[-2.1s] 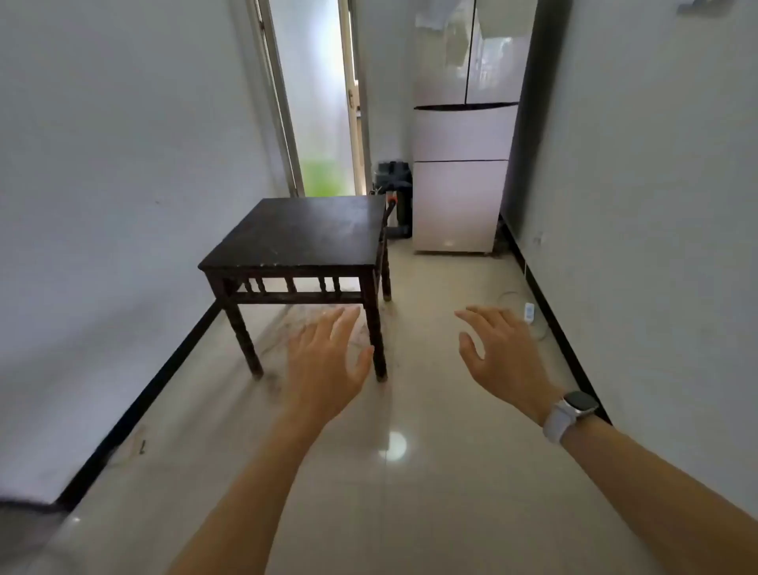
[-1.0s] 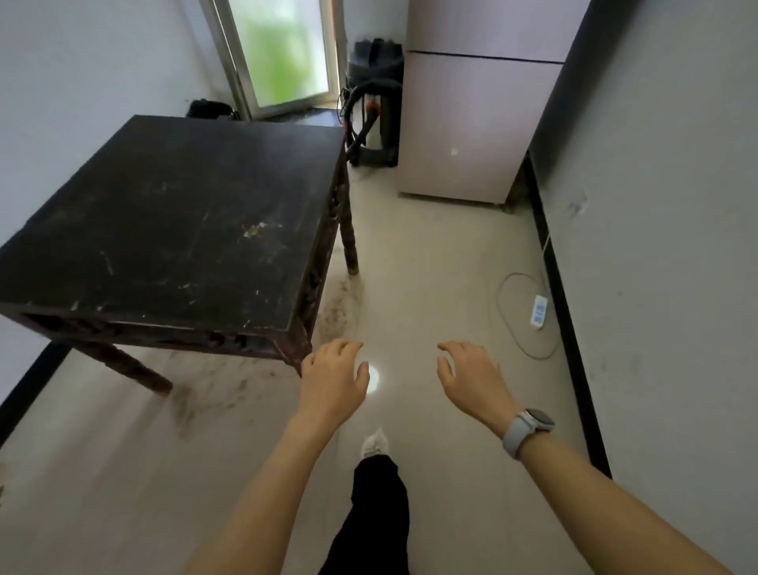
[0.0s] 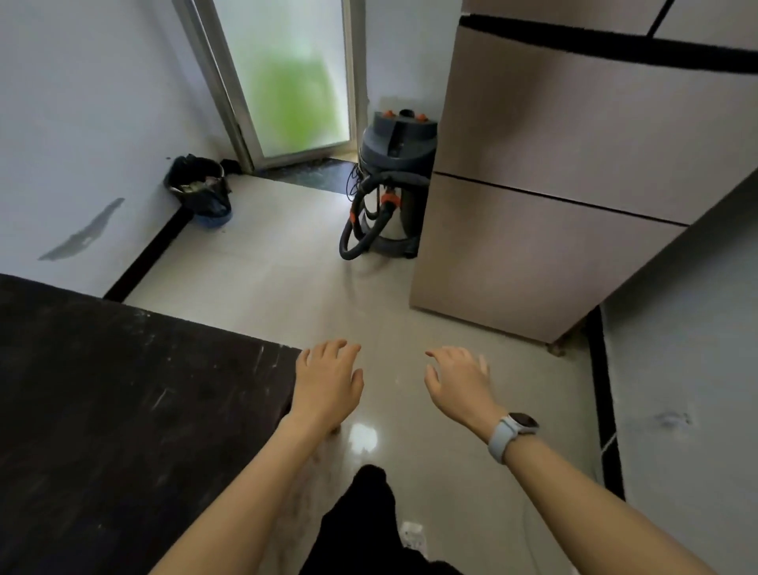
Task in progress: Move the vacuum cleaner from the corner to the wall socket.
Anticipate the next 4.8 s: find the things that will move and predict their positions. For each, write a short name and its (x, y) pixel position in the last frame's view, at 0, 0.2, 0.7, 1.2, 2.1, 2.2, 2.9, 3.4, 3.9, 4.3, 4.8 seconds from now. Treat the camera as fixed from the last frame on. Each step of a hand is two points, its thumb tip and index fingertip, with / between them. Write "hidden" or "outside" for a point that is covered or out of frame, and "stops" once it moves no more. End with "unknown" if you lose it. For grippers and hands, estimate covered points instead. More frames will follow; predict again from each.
gray and orange canister vacuum cleaner: (398, 175) (398, 175) (398, 175) (398, 175) (402, 174) (404, 175) (357, 211) (312, 235) (322, 264) (342, 285) (407, 310)
black ribbed vacuum hose with nozzle: (362, 196) (362, 196) (362, 196) (362, 196) (350, 188) (348, 191) (284, 218) (276, 277) (245, 261) (261, 276) (319, 288)
black power cord with plug: (353, 181) (353, 181) (353, 181) (353, 181) (350, 177) (350, 178) hidden hidden (300, 229) (324, 244) (389, 259)
left hand: (360, 361)/(358, 334) (351, 277)/(351, 259) (312, 166)/(310, 165) (315, 79)/(315, 77) (375, 114)/(388, 109) (375, 120)/(388, 115) (331, 159)/(348, 158) (294, 180)/(310, 186) (305, 212)/(319, 221) (331, 235)/(345, 248) (412, 266)/(423, 276)
right hand: (429, 364)/(425, 348) (408, 285)/(405, 276) (360, 158)/(360, 159) (350, 84)/(351, 89) (394, 131)/(406, 139) (393, 133)/(405, 139) (338, 163)/(345, 177) (289, 193)/(293, 209) (297, 224)/(298, 242) (318, 245)/(310, 263) (391, 274)/(387, 294)

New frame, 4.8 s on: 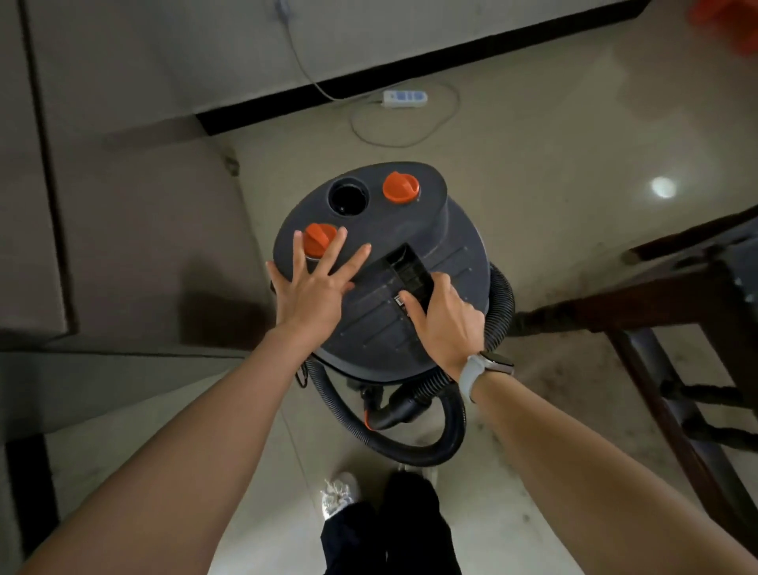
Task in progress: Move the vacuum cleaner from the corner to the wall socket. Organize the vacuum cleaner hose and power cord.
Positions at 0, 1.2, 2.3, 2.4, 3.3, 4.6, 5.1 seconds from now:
gray and orange canister vacuum cleaner: (381, 275) (299, 53) (289, 38) stops
black ribbed vacuum hose with nozzle: (420, 454) (383, 87) (351, 127) (351, 127) (413, 37) outside outside
black power cord with plug: (301, 375) hidden (233, 96) stops
left hand: (345, 277)/(366, 236) (243, 19)/outside (326, 130)/(307, 125) (327, 134)/(309, 127) (342, 36)/(326, 19) outside outside
right hand: (404, 287)/(432, 278) (294, 23)/outside (364, 81)/(370, 100) (367, 81)/(371, 95) outside outside outside

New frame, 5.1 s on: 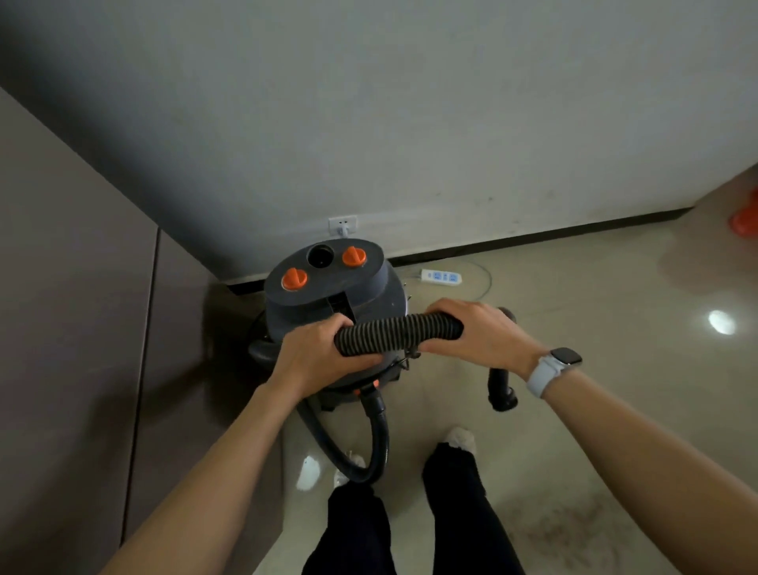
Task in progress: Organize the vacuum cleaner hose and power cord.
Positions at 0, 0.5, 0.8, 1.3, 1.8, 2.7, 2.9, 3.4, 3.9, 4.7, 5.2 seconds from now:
black ribbed vacuum hose with nozzle: (391, 334) (412, 307) (397, 351) (433, 397) (386, 492) (369, 427) (379, 417) (380, 416) (381, 412) (378, 378) (346, 336)
black power cord with plug: (280, 366) (280, 366) (280, 366) (280, 366) (411, 347) (396, 363) (408, 378) (408, 397) (406, 397) (403, 426) (387, 439)
left hand: (385, 356)/(357, 330) (493, 293)/(454, 291) (472, 332)/(431, 341) (526, 364)/(483, 389) (518, 408)/(490, 415) (453, 411)/(437, 412) (453, 406)/(424, 425) (453, 419)/(439, 421) (443, 429)/(443, 423) (422, 436)/(424, 436) (412, 445)/(411, 433)
right hand: (418, 341)/(422, 319) (508, 278)/(495, 262) (477, 307)/(462, 297) (495, 340)/(468, 340) (437, 347)/(422, 340) (420, 369)/(414, 370) (429, 382)/(422, 383) (427, 398)/(425, 405) (435, 404)/(423, 408) (437, 397)/(441, 402) (406, 375)/(406, 375)

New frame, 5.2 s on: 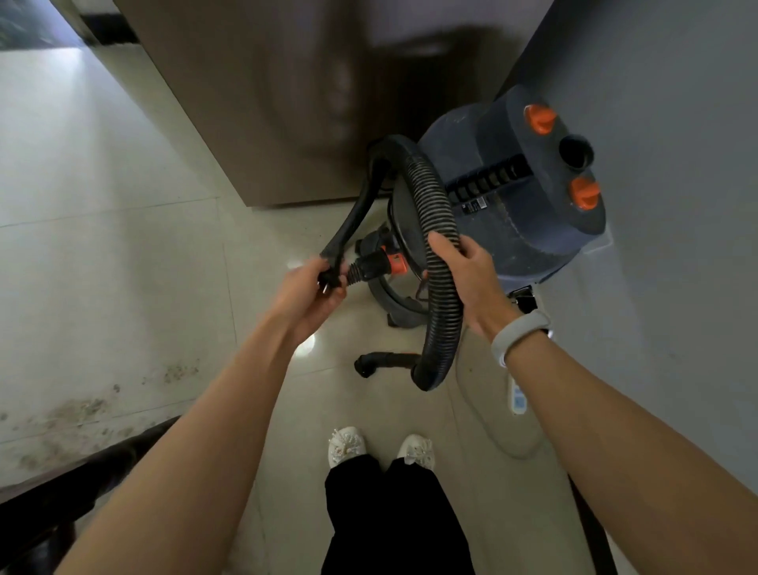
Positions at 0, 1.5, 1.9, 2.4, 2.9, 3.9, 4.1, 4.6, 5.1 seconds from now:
black ribbed vacuum hose with nozzle: (442, 249) (237, 287) stops
black power cord with plug: (330, 273) (549, 87) (594, 68) (643, 129) (595, 287) (619, 120) (639, 128) (643, 129) (628, 386)
left hand: (329, 264)/(343, 261) (533, 92)/(532, 72) (587, 70)/(582, 50) (627, 115)/(628, 101) (560, 268)/(573, 256) (571, 45)/(571, 72) (600, 61)/(612, 62) (638, 95)/(661, 103) (634, 339)/(651, 354)
right hand: (428, 239)/(426, 243) outside outside (724, 85)/(737, 69) (660, 211)/(664, 209) (626, 72)/(603, 74) (633, 94)/(615, 89) (648, 155)/(635, 166) (656, 361)/(637, 362)

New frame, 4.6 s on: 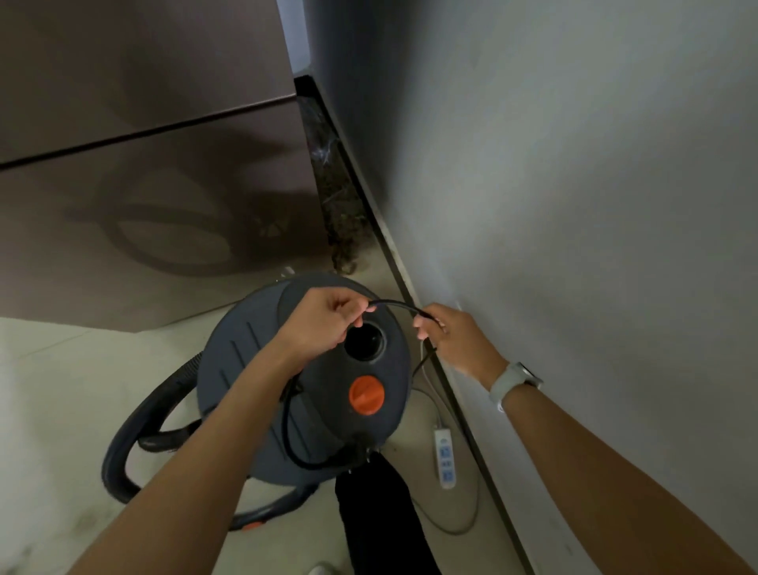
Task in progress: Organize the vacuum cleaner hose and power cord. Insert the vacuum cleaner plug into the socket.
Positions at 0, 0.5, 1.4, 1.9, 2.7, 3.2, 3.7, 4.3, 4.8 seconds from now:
black power cord with plug: (397, 305) outside outside (382, 497) (439, 517) (436, 522) (430, 525) (424, 530) (381, 534)
left hand: (359, 297)/(371, 314) outside outside (368, 533)/(375, 522) (400, 525)/(403, 514) (398, 531)/(397, 520) (394, 529)/(393, 522) (391, 519)/(392, 502) outside
right hand: (419, 318)/(413, 326) outside outside (389, 465)/(381, 475) (457, 480)/(457, 476) (449, 476)/(458, 480) (454, 478)/(462, 479) (445, 483)/(453, 476) outside/(372, 548)

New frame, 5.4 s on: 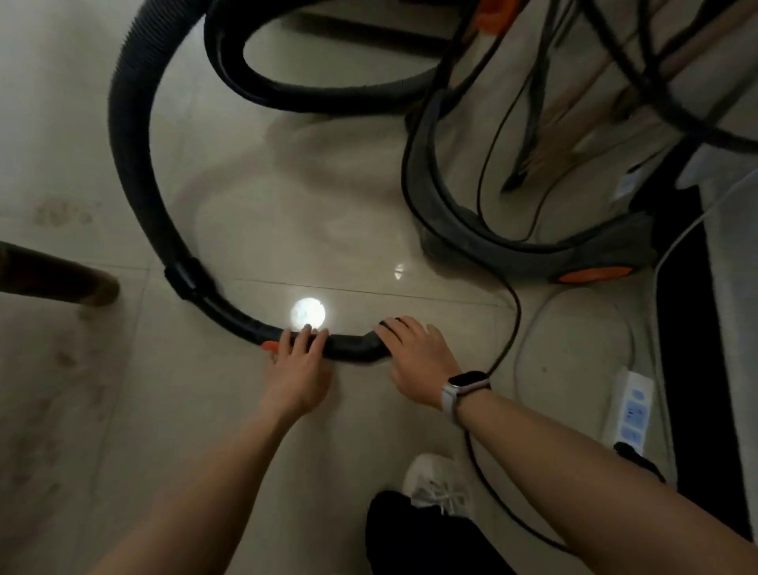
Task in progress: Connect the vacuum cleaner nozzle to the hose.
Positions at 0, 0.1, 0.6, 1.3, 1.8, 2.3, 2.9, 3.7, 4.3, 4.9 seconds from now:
black ribbed vacuum hose with nozzle: (136, 166) (142, 190) outside hidden hidden hidden hidden hidden hidden hidden
left hand: (326, 367)/(322, 324) (320, 353)/(324, 323) (302, 338)/(285, 265) unknown
right hand: (393, 358)/(377, 319) (382, 358)/(365, 322) (406, 335)/(394, 239) unknown

